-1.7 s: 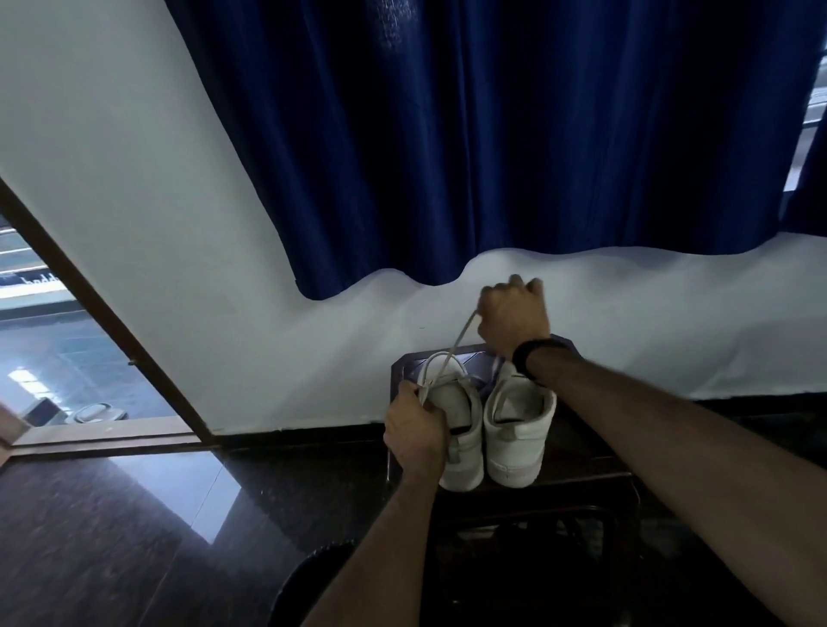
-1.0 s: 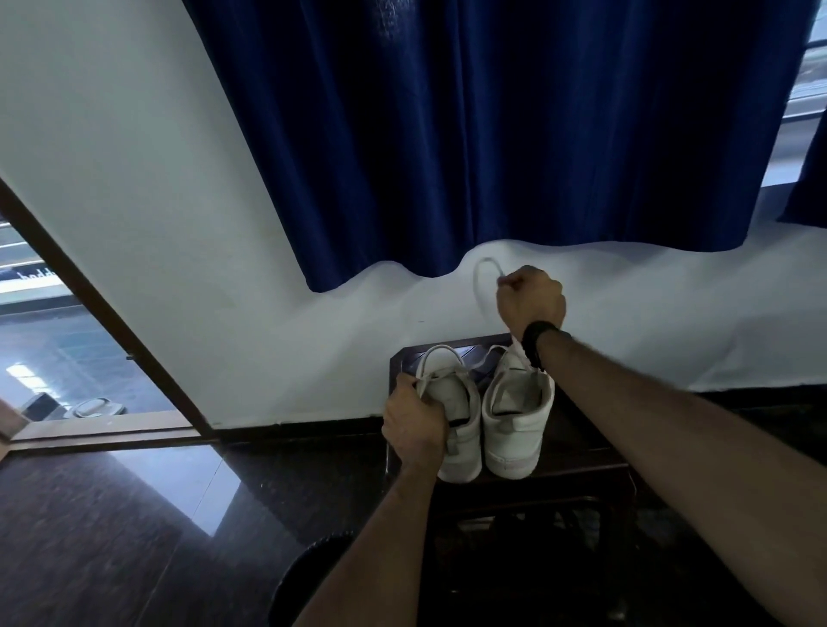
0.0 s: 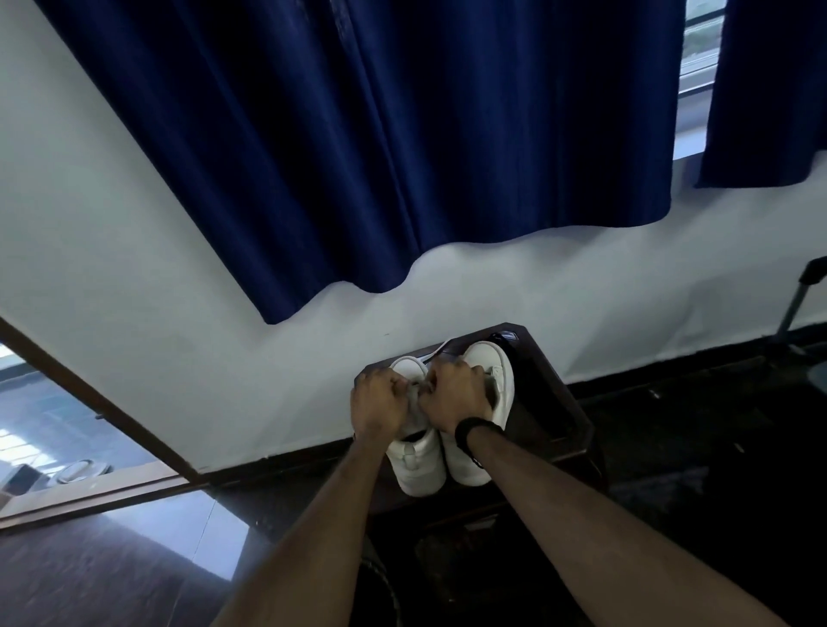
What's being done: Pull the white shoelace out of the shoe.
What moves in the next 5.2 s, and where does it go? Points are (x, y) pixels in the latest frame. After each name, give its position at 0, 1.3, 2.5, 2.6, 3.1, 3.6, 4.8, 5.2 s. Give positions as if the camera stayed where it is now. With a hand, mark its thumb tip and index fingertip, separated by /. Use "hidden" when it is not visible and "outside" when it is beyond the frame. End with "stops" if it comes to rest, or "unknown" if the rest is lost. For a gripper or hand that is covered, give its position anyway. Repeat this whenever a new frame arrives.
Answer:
white shoelace: (426, 361) (431, 358) (417, 368) (375, 362) (423, 373) (371, 396) (396, 376) (382, 389)
left hand: (397, 385)/(403, 393) (407, 380)/(406, 387) (394, 364)/(400, 369) (336, 338)/(342, 340) (420, 395)/(418, 399) (259, 358)/(270, 346) (381, 412)/(378, 393) (379, 410)/(377, 390)
right hand: (426, 389)/(431, 387) (426, 387)/(430, 373) (430, 382)/(433, 376) (430, 382)/(433, 377) (425, 384)/(432, 374) (433, 381)/(435, 375) (421, 352)/(428, 340) (391, 375)/(391, 376)

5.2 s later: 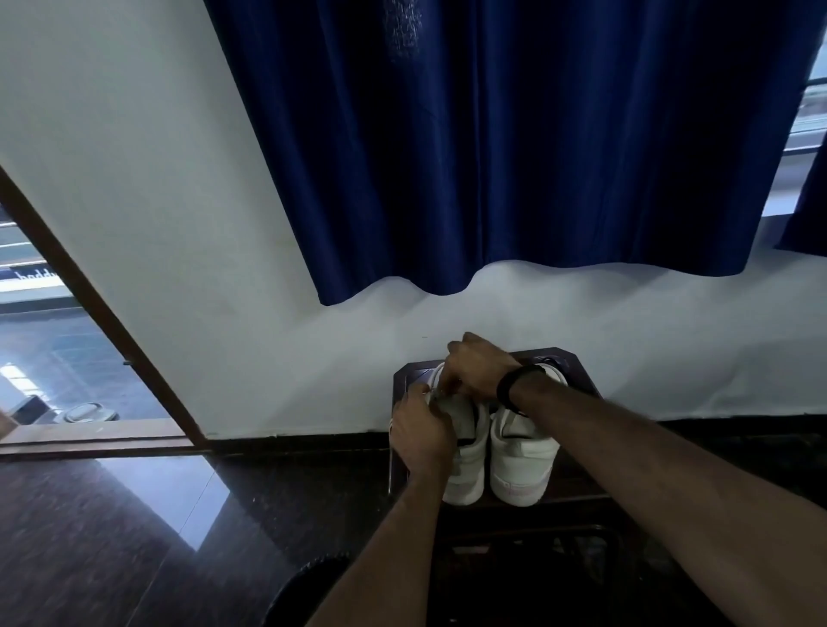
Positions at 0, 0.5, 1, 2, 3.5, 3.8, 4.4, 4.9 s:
white shoelace: (433, 389) (438, 383) (441, 373) (483, 340) (468, 382) (471, 378) (472, 376) (418, 367)
left hand: (430, 409)/(429, 389) (431, 408)/(429, 390) (426, 404)/(429, 391) (431, 413)/(425, 385) (450, 374)/(454, 375) (462, 366)/(454, 381) (451, 379)/(458, 362) (375, 307)/(381, 304)
right hand: (445, 377)/(443, 378) (450, 378)/(442, 359) (461, 349)/(465, 341) (495, 326)/(503, 309) (489, 386)/(490, 390) (491, 387)/(493, 390) stops

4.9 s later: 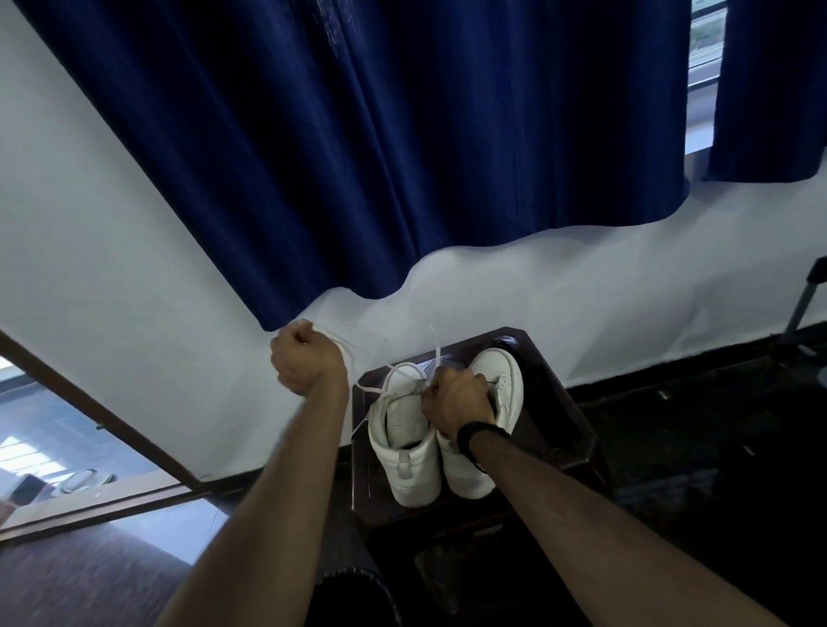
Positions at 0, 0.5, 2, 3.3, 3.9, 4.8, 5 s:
white shoelace: (357, 380) (418, 386) (355, 379) (379, 344) (359, 309) (368, 222) (383, 119)
left hand: (299, 331)/(307, 326) (405, 395)/(412, 386) (340, 307)/(343, 316) (374, 418)/(374, 398) (372, 418)/(366, 402) (374, 425)/(369, 405) (377, 422)/(367, 403)
right hand: (434, 385)/(439, 383) (427, 384)/(437, 383) (435, 386)/(440, 383) (405, 291)/(399, 295) (363, 238)/(362, 259) (368, 147)/(370, 170) (383, 78)/(367, 93)

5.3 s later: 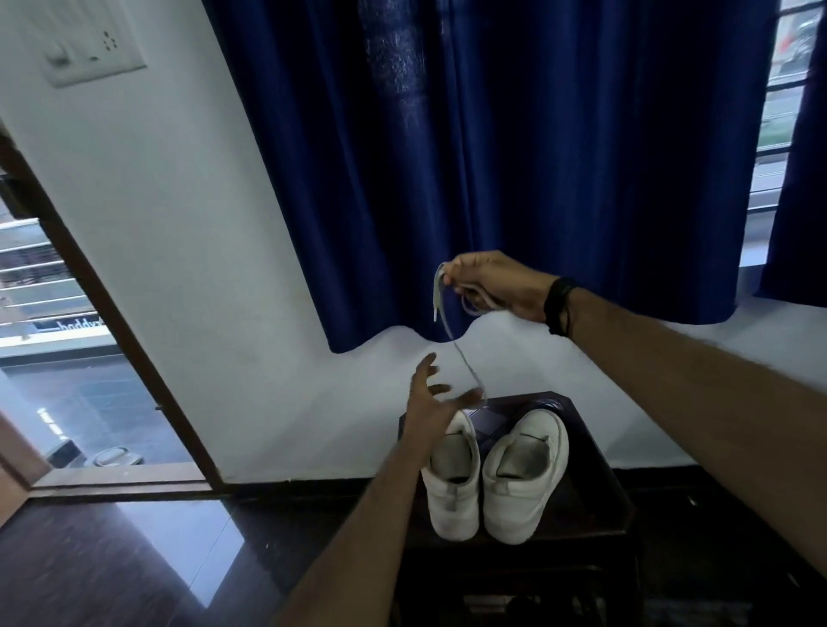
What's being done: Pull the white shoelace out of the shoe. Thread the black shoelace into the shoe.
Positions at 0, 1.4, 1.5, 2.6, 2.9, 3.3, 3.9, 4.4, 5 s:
black shoelace: hidden hidden hidden (566, 414) (566, 414) (557, 408) (537, 373) (491, 375) (505, 372)
white sneaker: (451, 474) (451, 474) (451, 474) (448, 463) (443, 462) (442, 456) (446, 471) stops
white sneaker: (525, 473) (525, 473) (525, 473) (509, 467) (510, 465) (514, 467) (505, 468) stops
left hand: (477, 391)/(438, 359) (340, 598)/(339, 625) (339, 570)/(348, 593) (490, 466)/(479, 441) (489, 456)/(475, 427) (502, 450)/(503, 440) (518, 366)/(497, 373) (483, 342)/(488, 349) (492, 369)/(493, 364)
right hand: (448, 266)/(445, 286) outside (342, 599)/(344, 596) (526, 461)/(530, 430) (540, 417)/(543, 433) (553, 425)/(559, 420) (534, 369)/(534, 377) (515, 347)/(510, 351) (561, 275)/(566, 293)

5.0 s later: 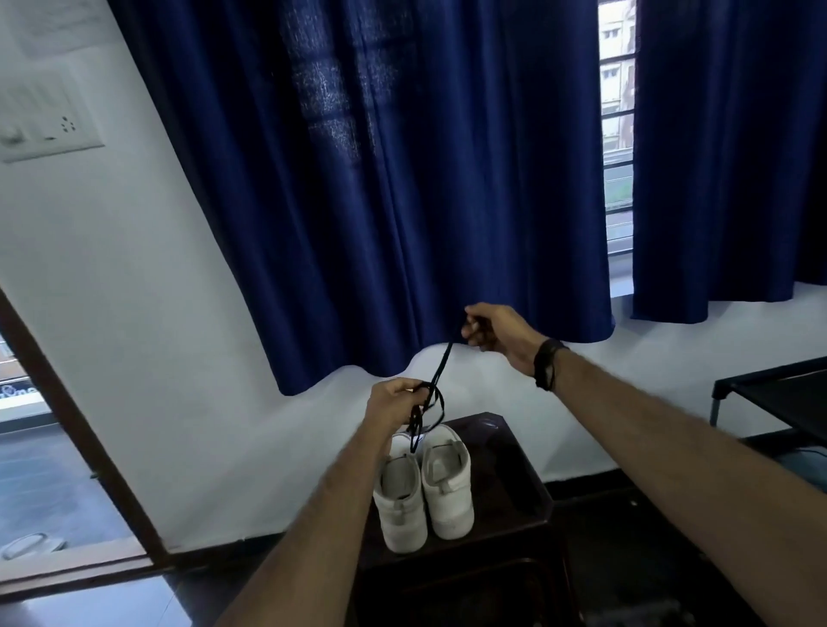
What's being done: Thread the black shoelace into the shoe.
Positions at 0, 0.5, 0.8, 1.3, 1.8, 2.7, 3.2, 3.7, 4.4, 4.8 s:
black shoelace: (432, 392) (454, 404) (448, 431) (440, 453) (412, 419) (447, 459) (447, 474) (450, 482) (456, 486) (455, 487)
left hand: (424, 392)/(425, 387) (408, 369)/(418, 374) (407, 368)/(419, 376) (403, 349)/(400, 357) (416, 337)/(409, 340) (442, 460)/(441, 469) (440, 444)/(420, 455) (431, 461)/(430, 465) (434, 473)/(433, 459) (430, 461)/(433, 455)
right hand: (466, 312)/(470, 325) (470, 335)/(465, 344) (446, 356)/(461, 371) (434, 360)/(430, 372) (436, 350)/(432, 370) (469, 381)/(463, 377) (460, 416)/(449, 417) (460, 421)/(444, 424) (435, 428)/(433, 432) (436, 430)/(431, 431)

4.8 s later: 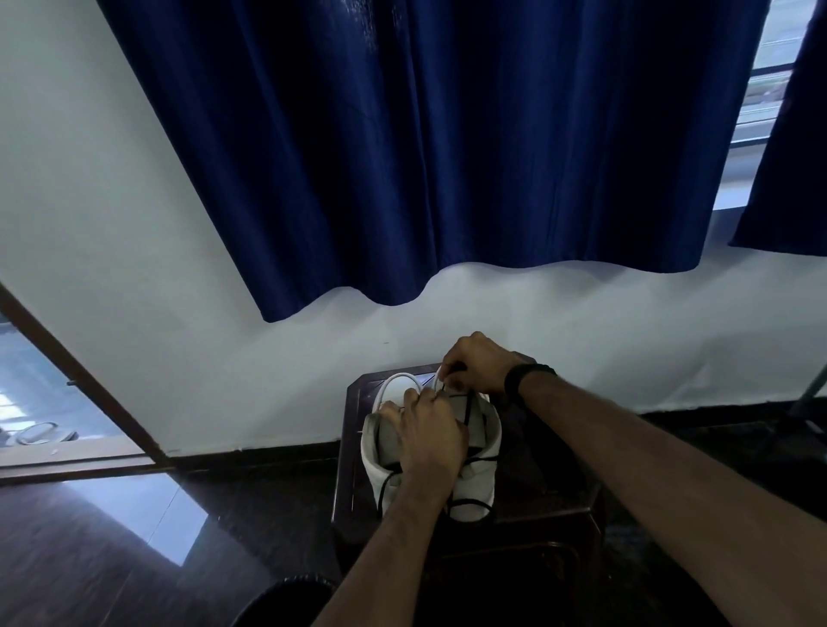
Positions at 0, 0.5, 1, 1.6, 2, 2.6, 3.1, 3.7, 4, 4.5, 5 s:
black shoelace: (472, 455) (472, 456) (470, 458) (472, 456) (466, 453) (461, 455) (461, 458) (462, 458) (459, 458) (449, 397) (440, 445)
left hand: (441, 420)/(445, 410) (442, 416)/(445, 406) (443, 435)/(444, 409) (438, 433)/(445, 408) (438, 436)/(449, 412) (436, 412)/(431, 384) (433, 410)/(425, 386) (431, 407)/(425, 385) (431, 408)/(423, 386) (436, 404)/(439, 386) (395, 358)/(407, 359)
right hand: (452, 378)/(444, 379) (449, 376)/(444, 381) (450, 374)/(446, 378) (448, 385)/(438, 387) (449, 386)/(423, 374) (448, 384)/(457, 376) (441, 383)/(455, 382) (441, 383)/(458, 389) (435, 385)/(454, 385) (453, 283)/(452, 298) (444, 425)/(471, 419)

